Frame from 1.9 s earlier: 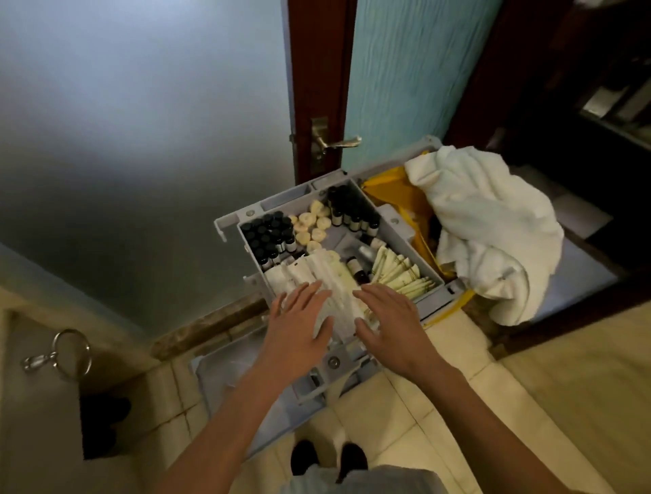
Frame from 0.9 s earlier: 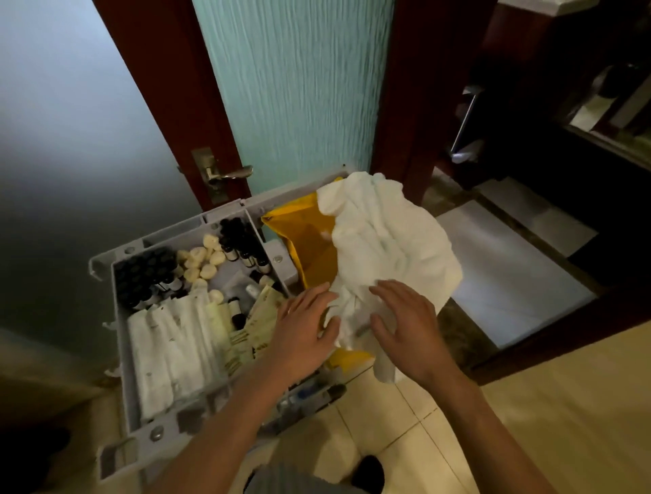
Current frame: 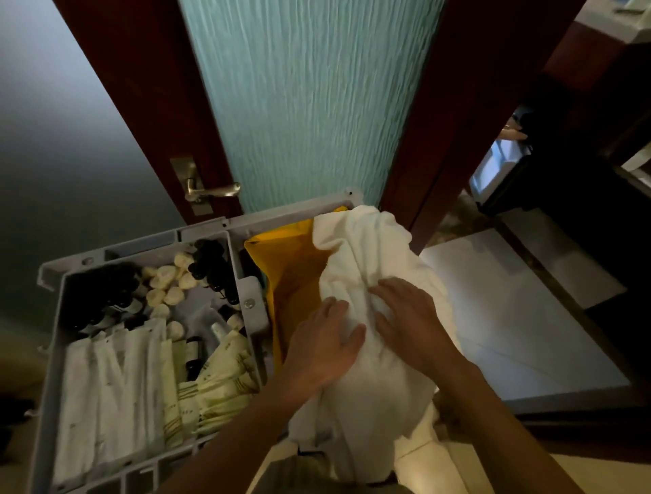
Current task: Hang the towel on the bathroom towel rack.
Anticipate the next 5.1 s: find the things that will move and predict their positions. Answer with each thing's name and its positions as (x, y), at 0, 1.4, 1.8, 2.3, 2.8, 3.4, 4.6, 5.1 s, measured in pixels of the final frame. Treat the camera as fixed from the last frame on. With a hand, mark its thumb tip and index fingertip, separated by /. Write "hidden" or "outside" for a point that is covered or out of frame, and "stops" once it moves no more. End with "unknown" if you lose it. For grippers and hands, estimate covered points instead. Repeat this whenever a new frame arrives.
white hand towel with red flower logo: (368, 295) (339, 303) (330, 300) (314, 315) (294, 438) outside outside outside
left hand: (364, 322)/(349, 301) (333, 323)/(332, 301) (335, 327)/(334, 317) (314, 360)/(317, 353) outside outside outside unknown
right hand: (373, 312)/(369, 289) (342, 279)/(334, 269) (345, 254)/(325, 251) (337, 266)/(320, 262) (304, 358)/(284, 361) outside outside unknown

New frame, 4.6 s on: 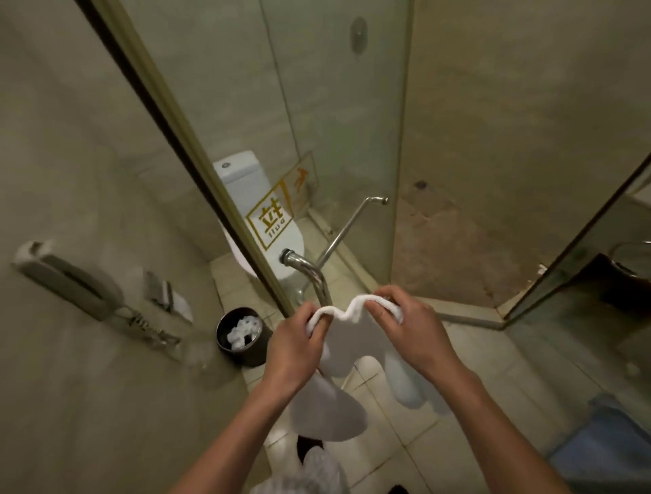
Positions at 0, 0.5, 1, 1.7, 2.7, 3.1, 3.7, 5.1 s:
white hand towel with red flower logo: (353, 346) (299, 337) (305, 344) (405, 369) (496, 336) (452, 297) (329, 266) (256, 161)
glass shower door with chrome handle: (295, 183) (301, 186) (321, 195) (417, 202) (516, 160) stops
left hand: (328, 313)/(327, 323) (278, 299)/(262, 272) (285, 307)/(282, 285) (393, 330)/(403, 317) (489, 288)/(475, 306) (430, 269)/(428, 277) (312, 232)/(319, 230) (242, 150)/(239, 154)
right hand: (370, 303)/(373, 298) (302, 294)/(309, 270) (311, 299)/(323, 270) (428, 319)/(449, 289) (554, 311)/(539, 308) (486, 267)/(474, 254) (344, 214)/(324, 213) (262, 122)/(256, 113)

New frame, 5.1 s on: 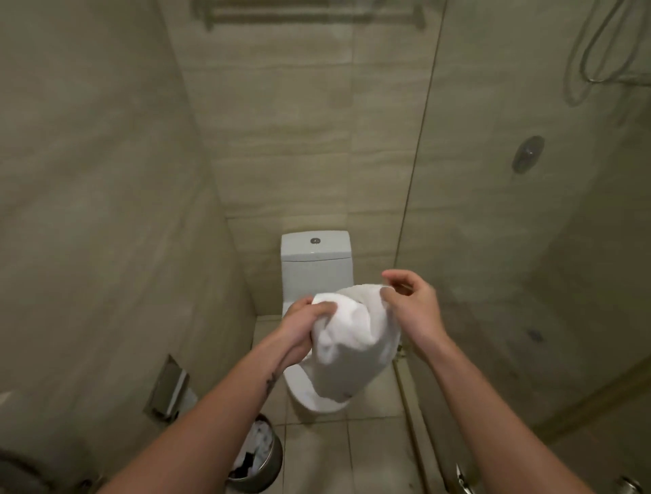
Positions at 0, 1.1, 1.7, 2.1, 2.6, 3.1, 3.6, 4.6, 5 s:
white hand towel with red flower logo: (351, 341) (297, 253) (307, 232) (317, 209) (329, 198) (330, 194) (323, 181) (290, 128) (281, 100)
left hand: (337, 312)/(332, 307) (291, 223)/(304, 231) (292, 188)/(290, 190) (298, 187)/(297, 181) (308, 172)/(302, 167) (313, 174)/(308, 172) (301, 154)/(301, 156) (270, 74)/(271, 71) (254, 43)/(257, 37)
right hand: (385, 292)/(381, 276) (322, 211)/(326, 202) (331, 196)/(330, 185) (335, 191)/(343, 173) (342, 174)/(337, 159) (338, 162)/(345, 160) (334, 141)/(332, 143) (314, 69)/(313, 72) (308, 33)/(307, 39)

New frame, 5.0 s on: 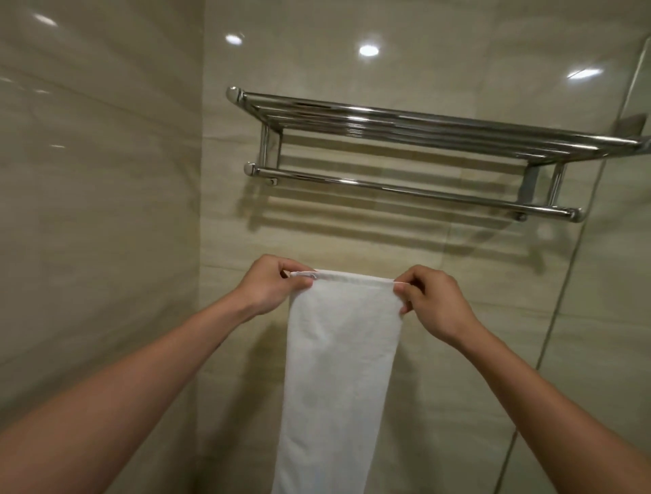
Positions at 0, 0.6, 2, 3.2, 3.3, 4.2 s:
white hand towel with red flower logo: (336, 382) (329, 312) (325, 281) (337, 291) (339, 291) (331, 282)
left hand: (310, 281)/(316, 273) (297, 204)/(292, 196) (336, 180)/(321, 180) (305, 205)/(299, 185) (312, 223)/(302, 195) (305, 156)/(307, 156)
right hand: (400, 284)/(398, 293) (406, 221)/(385, 224) (365, 183)/(377, 179) (375, 217)/(367, 194) (379, 209)/(369, 187) (403, 185)/(376, 170)

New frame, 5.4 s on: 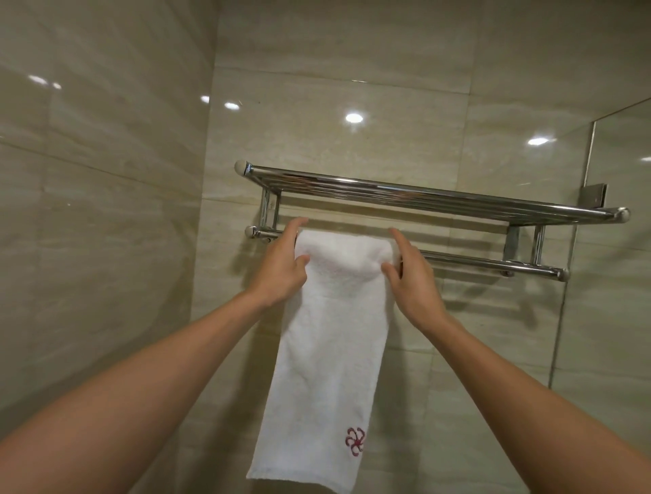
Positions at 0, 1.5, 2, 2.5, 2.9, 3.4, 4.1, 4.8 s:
white hand towel with red flower logo: (328, 356) (325, 342) (326, 339) (327, 336) (328, 323) (326, 334) (345, 327) (345, 327)
left hand: (307, 255)/(307, 219) (327, 246)/(323, 228) (324, 263)/(327, 234) (333, 260)/(325, 234) (335, 254)/(323, 233) (324, 269)/(325, 230) (339, 351)/(338, 295) outside
right hand: (385, 263)/(393, 226) (370, 260)/(381, 242) (374, 281)/(375, 250) (363, 289)/(377, 232) (362, 282)/(372, 234) (370, 282)/(373, 238) (392, 345)/(390, 300) outside

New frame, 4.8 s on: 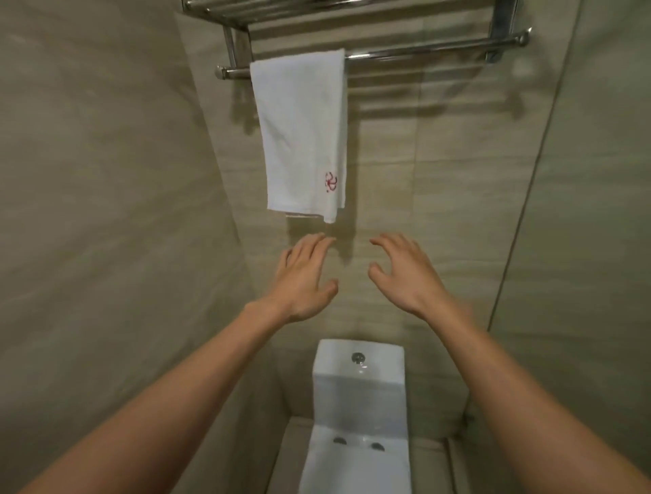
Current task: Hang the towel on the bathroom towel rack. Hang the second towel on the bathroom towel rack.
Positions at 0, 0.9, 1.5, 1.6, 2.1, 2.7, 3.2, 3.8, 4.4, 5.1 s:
left hand: (336, 280)/(331, 236) outside/(349, 491) outside outside unknown
right hand: (370, 265)/(371, 240) outside unknown

